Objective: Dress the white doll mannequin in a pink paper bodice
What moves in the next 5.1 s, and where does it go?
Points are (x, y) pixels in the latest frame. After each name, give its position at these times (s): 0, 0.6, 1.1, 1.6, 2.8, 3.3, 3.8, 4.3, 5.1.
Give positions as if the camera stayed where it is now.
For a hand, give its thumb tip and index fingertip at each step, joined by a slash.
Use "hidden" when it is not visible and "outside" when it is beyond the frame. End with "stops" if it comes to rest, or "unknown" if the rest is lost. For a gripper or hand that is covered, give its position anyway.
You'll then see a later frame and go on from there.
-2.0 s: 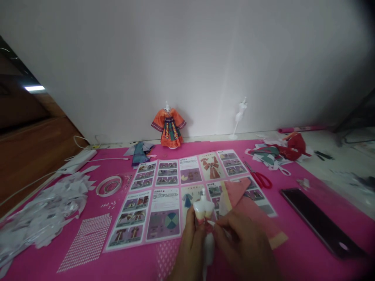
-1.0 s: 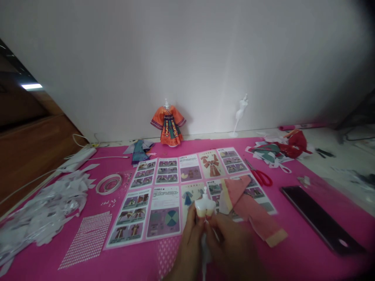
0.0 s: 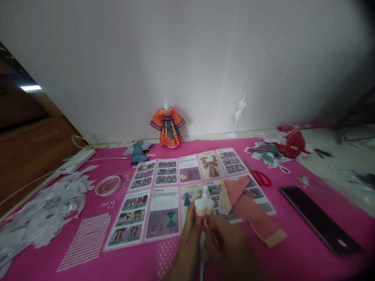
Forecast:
white doll mannequin with pink bodice: (204, 219) (201, 222) (202, 223) (203, 223) (203, 221) (204, 220) (205, 221) (201, 226) (202, 226)
small white tucking tool: (206, 222) (206, 222) (207, 219) (207, 220) (209, 217) (210, 213) (211, 213) (208, 227) (210, 224)
left hand: (201, 211)/(199, 197) (202, 211)/(204, 210) (198, 209)/(210, 210) (199, 212)/(211, 210) (207, 220)/(206, 205) (207, 220)/(205, 206) (208, 218)/(209, 207) (196, 209)/(208, 215) (199, 210)/(209, 214)
right hand: (210, 228)/(209, 237) (211, 227)/(208, 229) (211, 225)/(207, 228) (210, 224)/(207, 229) (212, 219)/(211, 226) (213, 218)/(213, 226) (213, 217)/(213, 224) (217, 230)/(208, 224) (218, 229)/(213, 233)

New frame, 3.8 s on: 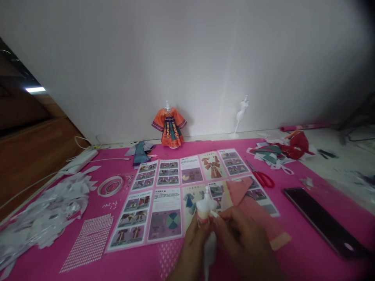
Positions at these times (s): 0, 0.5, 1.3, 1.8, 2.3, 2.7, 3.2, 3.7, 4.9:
small white tucking tool: (214, 215) (211, 229) (213, 226) (209, 228) (214, 220) (213, 217) (213, 216) (217, 220) (212, 216)
left hand: (211, 220)/(211, 209) (199, 211)/(211, 216) (202, 211)/(212, 216) (205, 216)/(212, 213) (208, 218)/(209, 209) (208, 220)/(208, 206) (214, 224)/(213, 207) (210, 221)/(210, 206) unknown
right hand: (217, 219)/(216, 227) (220, 232)/(211, 226) (221, 231)/(216, 236) (217, 234)/(211, 238) (222, 227)/(215, 227) (220, 225)/(215, 224) (218, 220)/(213, 223) (224, 222)/(222, 230) (219, 218)/(212, 222)

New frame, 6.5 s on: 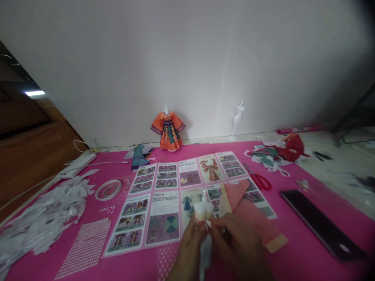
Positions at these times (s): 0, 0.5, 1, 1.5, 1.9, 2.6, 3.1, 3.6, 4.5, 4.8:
small white tucking tool: (209, 223) (214, 227) (210, 227) (204, 226) (209, 230) (208, 225) (206, 221) (208, 220) (219, 240) (222, 243)
left hand: (208, 223)/(209, 211) (207, 220)/(208, 212) (196, 212)/(208, 219) (195, 216)/(203, 211) unknown
right hand: (215, 228)/(210, 233) (214, 232)/(211, 227) (216, 233)/(211, 232) (208, 234)/(204, 237) (213, 234)/(210, 240) (212, 232)/(209, 233) (210, 228)/(207, 228) (210, 227)/(207, 228) (215, 251)/(218, 237) (212, 247)/(213, 239)

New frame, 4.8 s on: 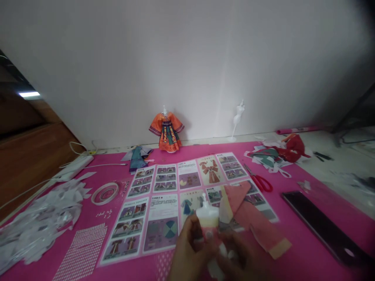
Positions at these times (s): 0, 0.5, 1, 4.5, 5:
white doll mannequin with pink bodice: (210, 236) (211, 245) (217, 253) (203, 224) (204, 224)
left hand: (217, 240)/(209, 221) (206, 232)/(208, 216) (208, 239)/(214, 228) (198, 238)/(206, 215) (204, 242)/(211, 209)
right hand: (213, 254)/(214, 245) (220, 259)/(216, 239) (219, 239)/(214, 229) unknown

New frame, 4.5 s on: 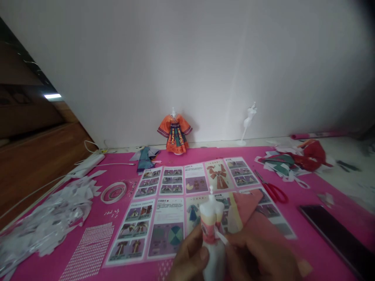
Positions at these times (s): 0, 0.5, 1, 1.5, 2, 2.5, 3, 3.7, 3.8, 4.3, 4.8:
white doll mannequin with pink bodice: (212, 236) (213, 236) (213, 237) (219, 240) (224, 243) (224, 244) (224, 243) (223, 244) stops
small white tucking tool: hidden hidden (221, 237) (227, 234) (230, 242) (230, 246) (239, 249) (238, 249) (239, 247) (233, 249) (231, 251)
left hand: (207, 252)/(215, 225) (214, 258)/(221, 219) (211, 254)/(219, 220) (215, 258)/(220, 223) (223, 254)/(225, 225) (223, 259)/(225, 225) (222, 258)/(226, 224) (222, 257)/(225, 222) (222, 258)/(226, 224) (223, 262)/(226, 226) (223, 262)/(227, 227)

